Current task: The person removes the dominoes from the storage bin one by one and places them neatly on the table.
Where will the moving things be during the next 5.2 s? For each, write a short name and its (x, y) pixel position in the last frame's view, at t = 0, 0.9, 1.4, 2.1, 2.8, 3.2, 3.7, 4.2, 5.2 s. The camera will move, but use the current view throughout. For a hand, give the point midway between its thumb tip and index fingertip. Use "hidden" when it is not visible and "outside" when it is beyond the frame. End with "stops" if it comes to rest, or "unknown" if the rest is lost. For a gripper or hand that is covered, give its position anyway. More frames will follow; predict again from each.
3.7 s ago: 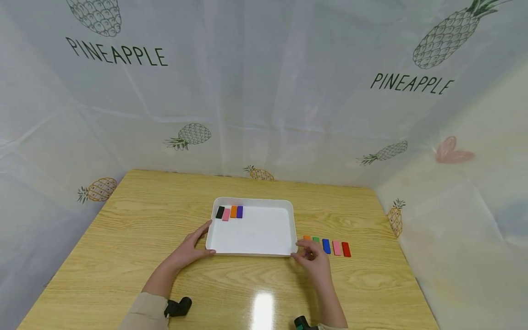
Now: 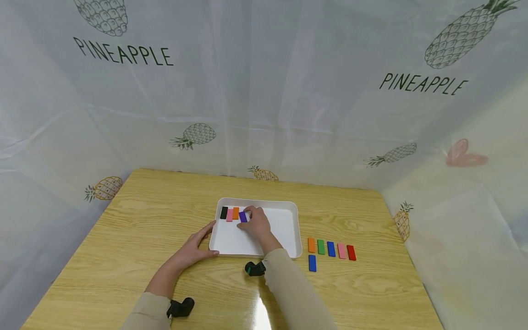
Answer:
purple domino: (243, 217) (243, 221) (243, 222) (263, 236) (294, 251) (313, 258) (326, 262) stops
right hand: (241, 221) (242, 226) (242, 226) (263, 239) (294, 255) (314, 262) (327, 266) (326, 269) (326, 270)

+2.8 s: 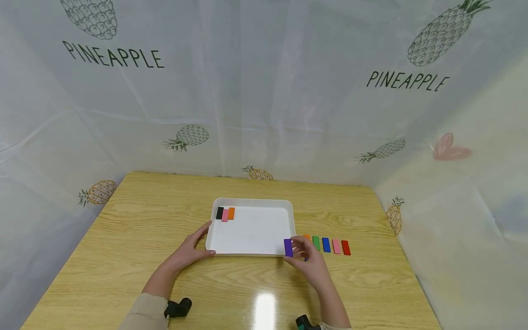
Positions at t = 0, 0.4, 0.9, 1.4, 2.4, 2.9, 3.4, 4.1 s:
purple domino: (288, 247) (307, 254) (320, 258) (319, 260) (318, 260) (318, 260) (318, 260) hidden
right hand: (289, 252) (308, 257) (321, 261) (321, 264) (320, 266) (320, 265) (320, 265) (288, 250)

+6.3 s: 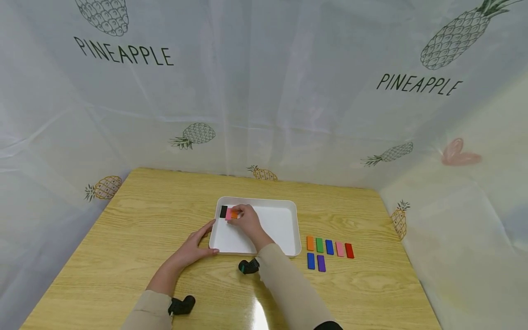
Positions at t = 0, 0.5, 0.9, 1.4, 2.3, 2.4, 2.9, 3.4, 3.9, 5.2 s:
pink domino: (229, 214) (229, 214) (229, 214) (230, 217) (244, 223) (248, 225) (265, 236) (283, 237) (303, 244) (336, 261)
right hand: (229, 219) (228, 216) (228, 218) (230, 221) (242, 228) (246, 229) (263, 239) (282, 240) (303, 247) (338, 264)

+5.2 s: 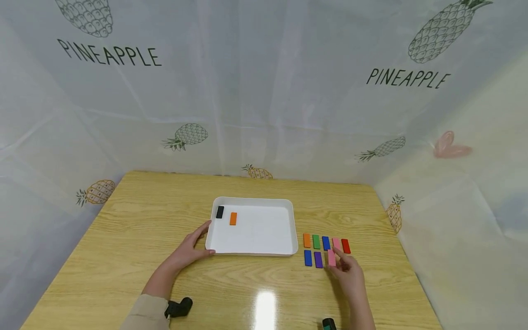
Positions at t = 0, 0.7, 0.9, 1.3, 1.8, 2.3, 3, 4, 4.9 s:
right hand: (334, 261) (331, 264) (330, 265) (330, 264) (331, 264) (328, 260) (287, 253) (246, 234) (235, 226)

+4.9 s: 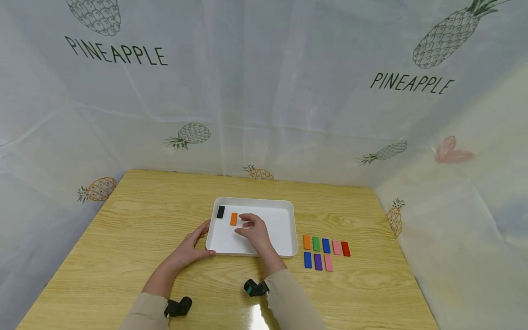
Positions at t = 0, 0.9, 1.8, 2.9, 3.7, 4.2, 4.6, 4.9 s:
orange domino: (233, 219) (233, 219) (234, 225) (233, 232) (238, 236) (249, 232) (259, 232) (271, 231)
right hand: (236, 226) (234, 227) (233, 229) (232, 236) (238, 237) (248, 232) (259, 230) (271, 230)

